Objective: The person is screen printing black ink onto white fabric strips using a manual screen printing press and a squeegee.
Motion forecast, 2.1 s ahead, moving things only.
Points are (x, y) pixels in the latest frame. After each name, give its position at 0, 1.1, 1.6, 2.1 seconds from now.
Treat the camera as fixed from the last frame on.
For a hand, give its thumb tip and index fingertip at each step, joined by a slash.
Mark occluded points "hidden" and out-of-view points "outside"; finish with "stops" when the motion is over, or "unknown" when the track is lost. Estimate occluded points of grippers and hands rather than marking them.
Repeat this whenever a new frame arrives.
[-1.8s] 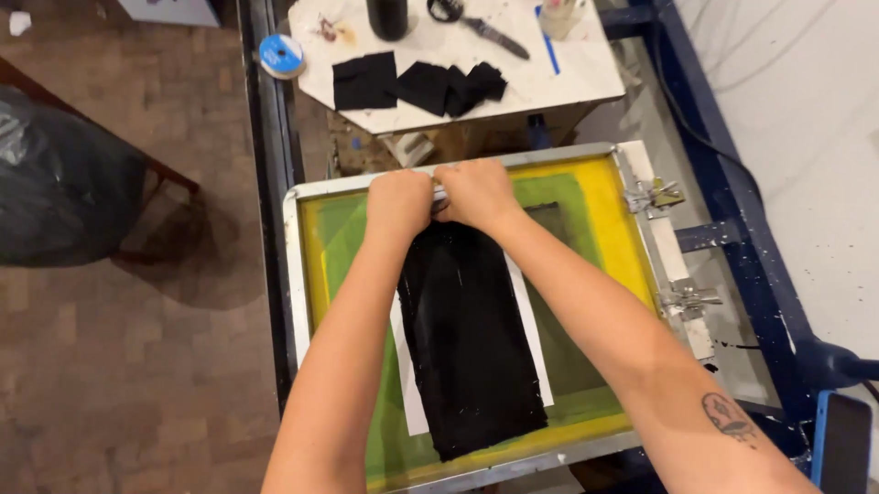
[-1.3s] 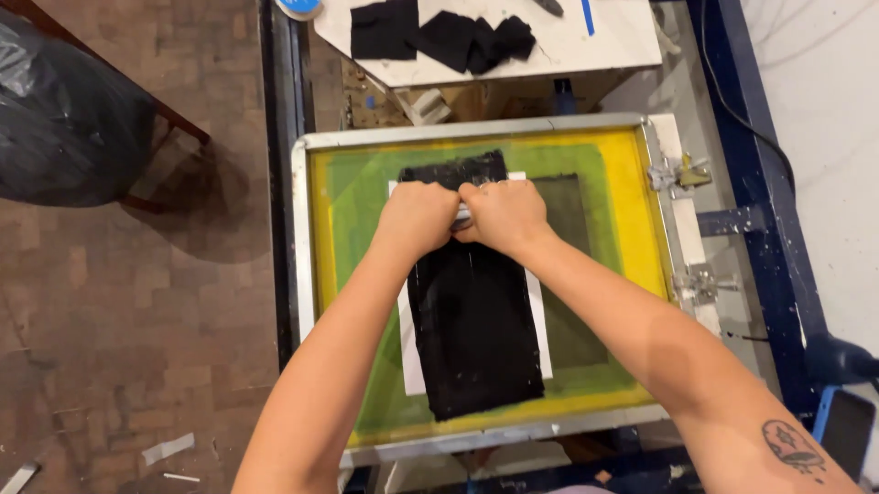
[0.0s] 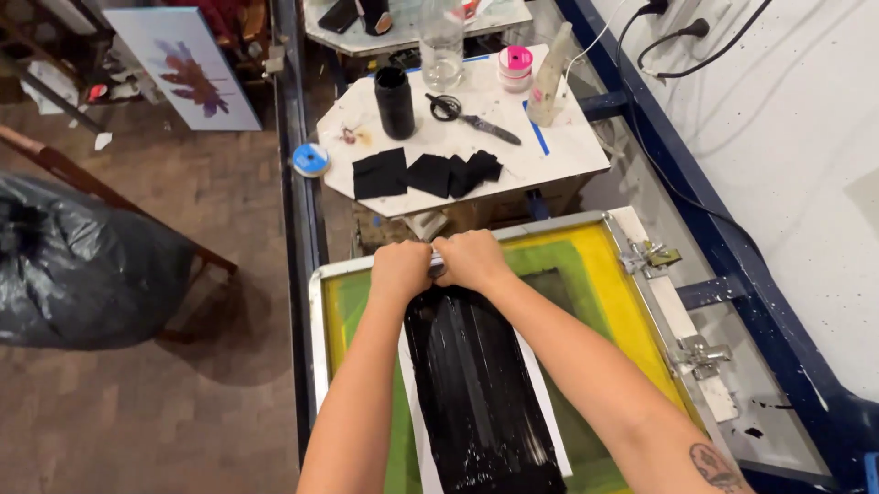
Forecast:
metal-handled squeegee: (437, 263) (504, 439) (501, 469) outside
left hand: (424, 276)/(423, 267) (484, 450)/(484, 435) outside outside
right hand: (441, 282)/(445, 252) (507, 459)/(512, 421) (506, 465)/(508, 431) outside

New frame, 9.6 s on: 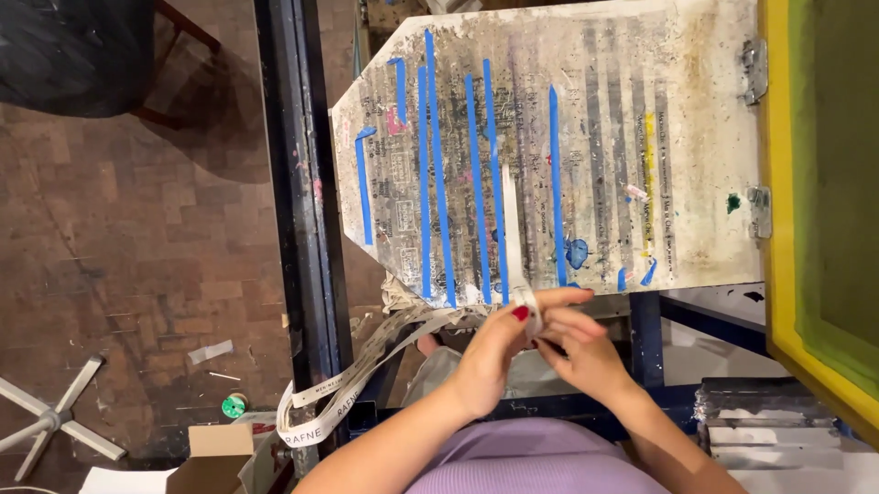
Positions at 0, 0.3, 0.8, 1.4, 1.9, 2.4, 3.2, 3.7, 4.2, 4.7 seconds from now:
white fabric strip with small black script: (516, 254) (502, 256) (505, 260) (507, 259) (519, 260) (512, 252) (509, 249) (508, 248) (492, 242) (486, 226)
left hand: (525, 304)/(591, 298) (495, 299)/(558, 303) (495, 312)/(551, 331) (479, 316)/(513, 306) (475, 350)/(435, 291) (472, 327)/(480, 311) (479, 327)/(492, 300) (481, 327)/(494, 300) (475, 314)/(488, 289) (491, 174)/(495, 156)
right hand: (535, 346)/(525, 332) (550, 340)/(539, 345) (496, 284)/(488, 287) (490, 291)/(490, 277) (508, 303)/(504, 285) (502, 280)/(501, 273) (497, 266)/(494, 260) (495, 265)/(493, 261) (490, 286)/(498, 264) (488, 288)/(499, 212)

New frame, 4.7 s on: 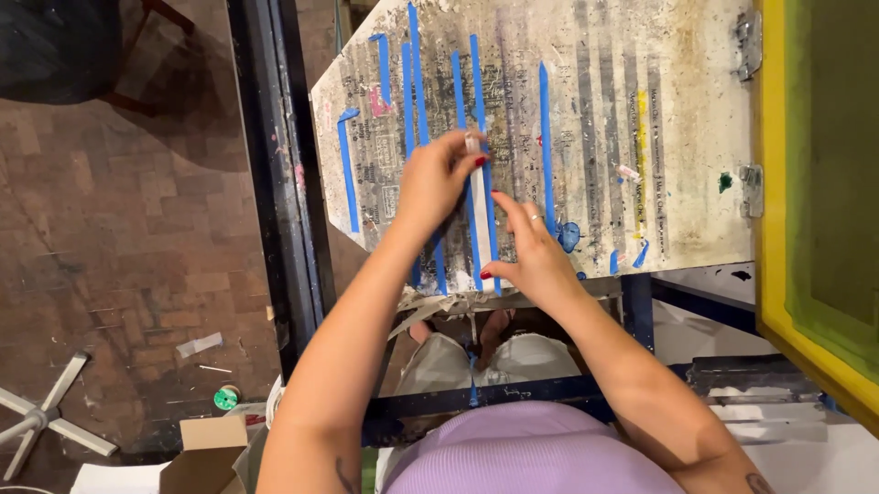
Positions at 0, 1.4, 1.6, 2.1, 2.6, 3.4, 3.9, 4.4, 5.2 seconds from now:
left hand: (485, 159)/(489, 139) (474, 149)/(471, 148) (474, 145)/(468, 151) (472, 140)/(465, 151) (471, 142)/(471, 147) (468, 138)/(467, 146) (479, 139)/(481, 135) (476, 123)/(474, 126) (466, 145)/(464, 143)
right hand: (484, 276)/(494, 197) (489, 278)/(479, 181) (491, 278)/(478, 183) (490, 279)/(478, 182) (489, 279)/(479, 182) (488, 279)/(477, 183) (491, 278)/(478, 183) (469, 268)/(484, 178) (486, 228)/(487, 186)

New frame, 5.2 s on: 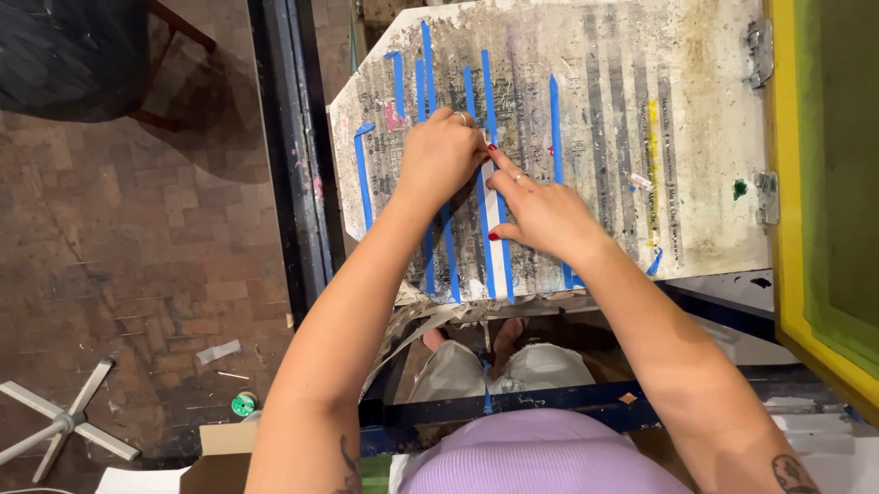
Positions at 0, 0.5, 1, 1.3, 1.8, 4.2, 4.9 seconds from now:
yellow-green printing screen with aluminium frame: (831, 198) (831, 198) (831, 198) (831, 198) (831, 198) hidden (529, 234)
white fabric strip with small black script: (493, 220) (493, 218) (494, 216) (495, 216) (493, 215) (498, 253) hidden
left hand: (477, 155)/(475, 154) (476, 139)/(476, 144) (479, 143)/(476, 148) (485, 158)/(482, 154) (477, 128)/(475, 130) (307, 285)/(256, 227) (205, 488)/(182, 477)

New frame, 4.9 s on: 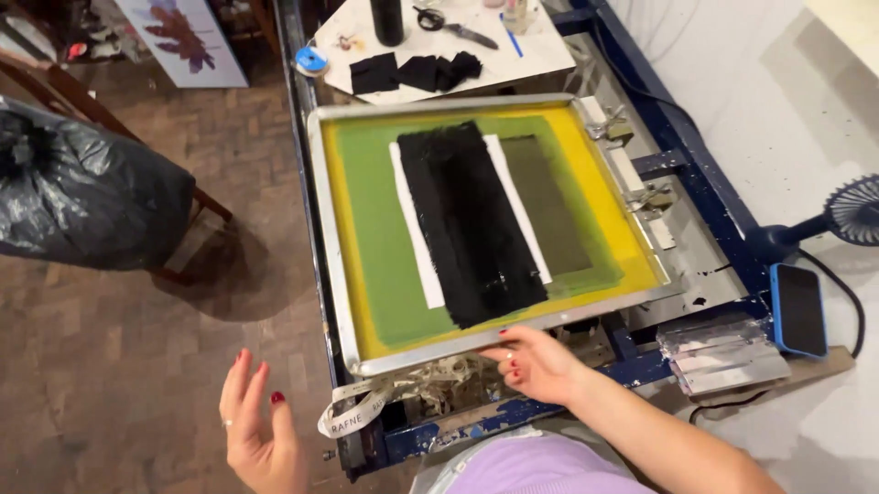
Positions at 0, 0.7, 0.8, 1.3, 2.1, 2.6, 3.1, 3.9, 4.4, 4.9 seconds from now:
metal-handled squeegee: (722, 351) (722, 351) (722, 351) (684, 312) (434, 146) (460, 206) (489, 282) (453, 181) (485, 269) (511, 302)
right hand: (500, 338)/(485, 342) (693, 356)/(726, 354) (722, 358)/(753, 377) (680, 321)/(676, 310) (442, 163)/(439, 139) (465, 230)/(466, 204) (496, 310)/(494, 280) (461, 204)/(462, 180) (489, 293)/(492, 266) (526, 291)/(525, 299)

